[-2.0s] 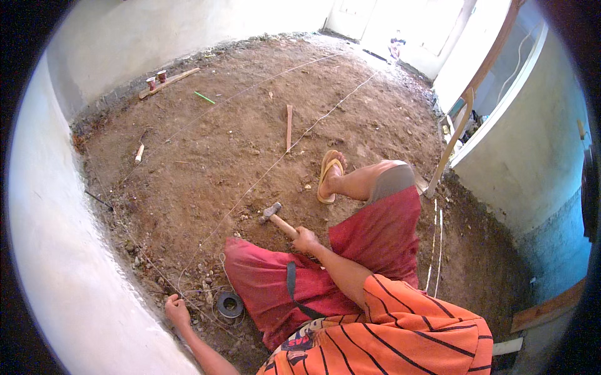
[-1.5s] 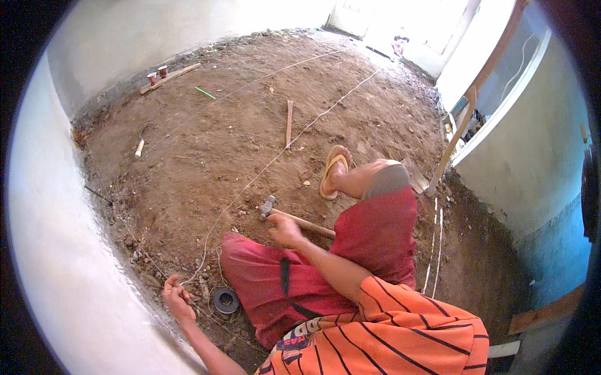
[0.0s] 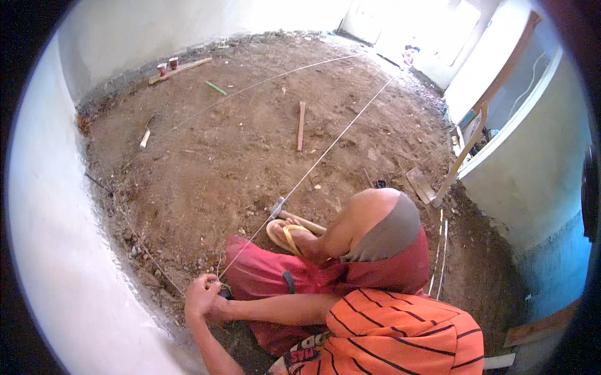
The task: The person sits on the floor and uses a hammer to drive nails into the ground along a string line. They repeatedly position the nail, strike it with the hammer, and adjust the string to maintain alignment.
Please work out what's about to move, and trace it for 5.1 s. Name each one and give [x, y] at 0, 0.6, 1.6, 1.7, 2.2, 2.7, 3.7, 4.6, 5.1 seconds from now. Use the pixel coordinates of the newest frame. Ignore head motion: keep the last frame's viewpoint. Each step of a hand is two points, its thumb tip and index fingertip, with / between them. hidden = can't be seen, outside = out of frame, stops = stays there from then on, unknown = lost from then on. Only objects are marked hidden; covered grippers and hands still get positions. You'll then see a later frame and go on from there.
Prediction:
metal nail stake: [211, 283] [187, 308] hidden hidden [165, 286] [164, 291] [158, 305] [158, 297] [156, 297]
white string line: [308, 174] [298, 156] [287, 160] [287, 166] [274, 174] [264, 179] [255, 184] stops
left hand: [209, 284]/[206, 279] [174, 288]/[177, 289] [155, 299]/[154, 299] [158, 299]/[156, 300] [156, 292]/[155, 293] [155, 298]/[152, 297] [158, 301]/[151, 302] [149, 300]/[148, 299] [147, 300]/[146, 300]
right hand: [200, 319]/[193, 316] [200, 311]/[192, 305] [209, 295]/[214, 289] [216, 306]/[222, 301] [236, 304]/[241, 302] [233, 301]/[239, 300] [160, 291]/[158, 287] [207, 292]/[208, 288] [206, 293]/[206, 289]

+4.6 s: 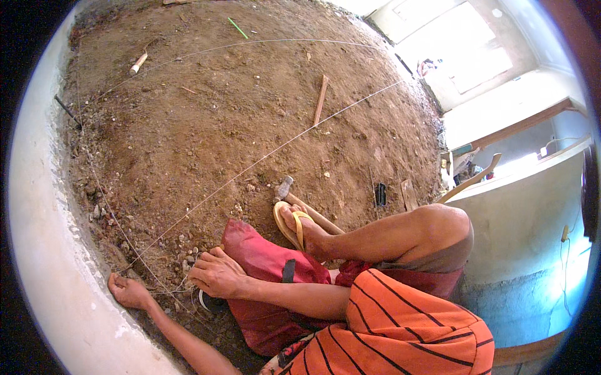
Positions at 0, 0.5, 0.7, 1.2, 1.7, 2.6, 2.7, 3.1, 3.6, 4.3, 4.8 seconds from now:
wooden-handled hammer: [306, 208] [306, 208] [306, 208] [306, 208] [315, 196] [160, 280] [169, 302] [173, 297] [150, 266] [237, 279] [233, 278]
white string line: [269, 156] [267, 156] [273, 156] [237, 181] [224, 193] [235, 185] [204, 204] [219, 193] [244, 178] [262, 161] [262, 161]
right hand: [194, 281]/[195, 276] [193, 283]/[193, 278] [199, 278]/[199, 275] [310, 203]/[310, 205] [319, 197]/[322, 192] [183, 270]/[165, 260] [194, 286]/[174, 278] [200, 291]/[180, 281] [178, 275]/[162, 267] [241, 290]/[225, 277] [236, 290]/[220, 277]

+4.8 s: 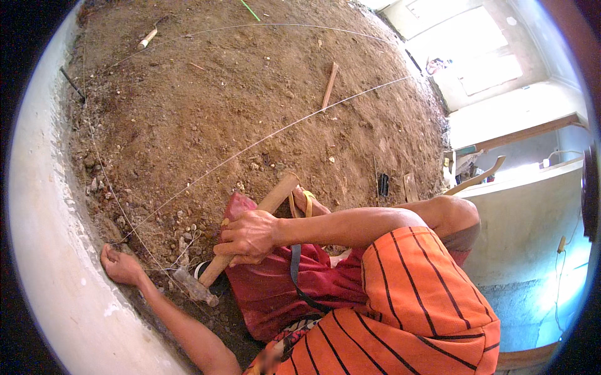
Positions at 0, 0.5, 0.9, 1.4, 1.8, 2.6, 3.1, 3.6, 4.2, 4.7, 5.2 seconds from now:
wooden-handled hammer: [234, 249] [233, 250] [233, 251] [233, 251] [231, 252] [192, 245] [160, 214] [151, 197] [216, 266] [229, 267] [229, 267]
metal nail stake: [118, 244] [118, 244] [118, 243] [119, 243] [118, 244] [119, 239] [119, 233] [116, 229] [117, 235] stops
white string line: [269, 137] [269, 137] [268, 137] [268, 137] [268, 137] [226, 165] [279, 138] [331, 115] [253, 151] [265, 143] [265, 144]
left hand: [106, 246]/[104, 246] [106, 247]/[104, 246] [106, 246]/[105, 246] [106, 248]/[105, 245] [105, 247]/[104, 247] [111, 240]/[111, 237] [113, 231]/[112, 229] [109, 226]/[108, 223] [110, 237]/[107, 230] [102, 239]/[101, 239] [101, 240]/[101, 239]
right hand: [235, 264]/[220, 249] [235, 265]/[220, 251] [236, 265]/[220, 250] [235, 265]/[219, 250] [234, 266]/[218, 252] [207, 248]/[185, 234] [196, 247]/[176, 242] [193, 250]/[178, 244] [225, 277]/[209, 260] [234, 281]/[217, 267] [234, 281]/[216, 267]

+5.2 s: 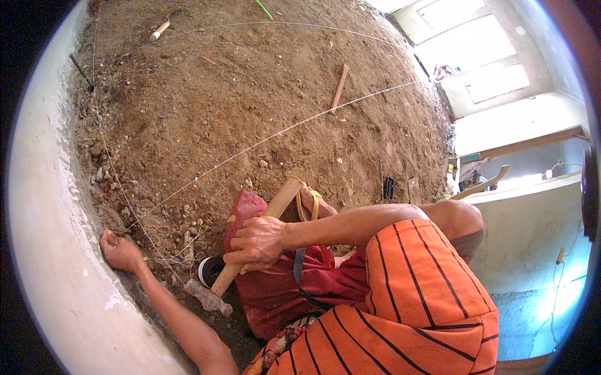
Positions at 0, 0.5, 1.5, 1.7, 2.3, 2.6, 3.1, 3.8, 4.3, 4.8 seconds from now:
wooden-handled hammer: [241, 257] [240, 257] [241, 258] [241, 258] [240, 258] [243, 256] [212, 253] [203, 255] [252, 260] [246, 267]
white string line: [276, 135] [275, 134] [274, 134] [274, 134] [274, 135] [275, 135] [240, 154] [234, 156] [279, 143] [282, 145]
right hand: [246, 271]/[228, 258] [245, 272]/[227, 258] [245, 273]/[228, 259] [245, 273]/[229, 259] [245, 274]/[228, 261] [248, 272]/[231, 258] [226, 258]/[205, 245] [219, 257]/[194, 241] [256, 275]/[242, 263] [248, 280]/[234, 266]

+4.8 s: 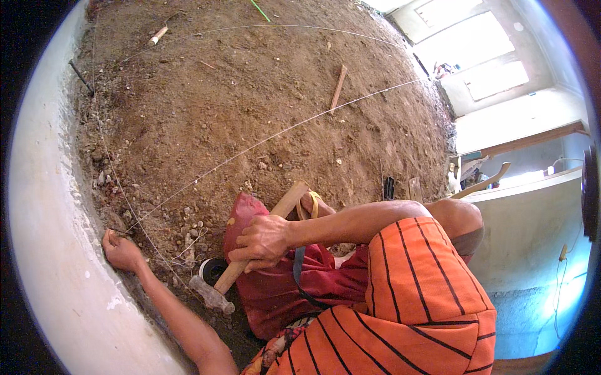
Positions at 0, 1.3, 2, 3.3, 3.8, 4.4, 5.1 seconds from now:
wooden-handled hammer: [247, 257] [245, 257] [255, 212] hidden [273, 197] [205, 197] [111, 144]
white string line: [276, 135] [273, 137] [237, 153] [237, 151] [271, 127] [247, 145] [215, 163]
right hand: [250, 270]/[235, 256] [249, 271]/[235, 257] [273, 223]/[264, 205] [143, 213]/[135, 198] [266, 200]/[273, 194] [216, 233]/[214, 211] [103, 226]/[116, 193]

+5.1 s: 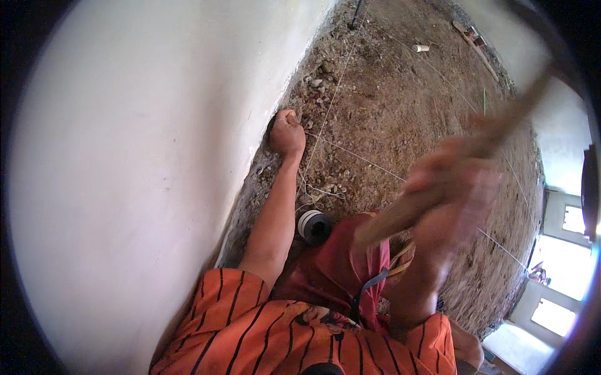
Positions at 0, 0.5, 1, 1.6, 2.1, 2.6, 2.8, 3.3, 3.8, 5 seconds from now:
wooden-handled hammer: [479, 148] [381, 132] [434, 126] [366, 186] [379, 236] [375, 228] stops
metal nail stake: [293, 121] [293, 119] [293, 120] [293, 118] [284, 121] [278, 123] stops
white string line: [394, 175] [426, 193] [454, 214] [421, 191] [416, 188] [429, 198] stops
left hand: [291, 112]/[290, 112] [291, 111]/[289, 113] [289, 113]/[288, 113] [292, 111]/[290, 112] [281, 113]/[279, 110] [269, 110]/[270, 107] stops
right hand: [441, 155]/[424, 141] [362, 145]/[370, 146] [424, 151]/[407, 150] [359, 197]/[371, 190] [372, 244]/[386, 240] [367, 238]/[378, 238] stops

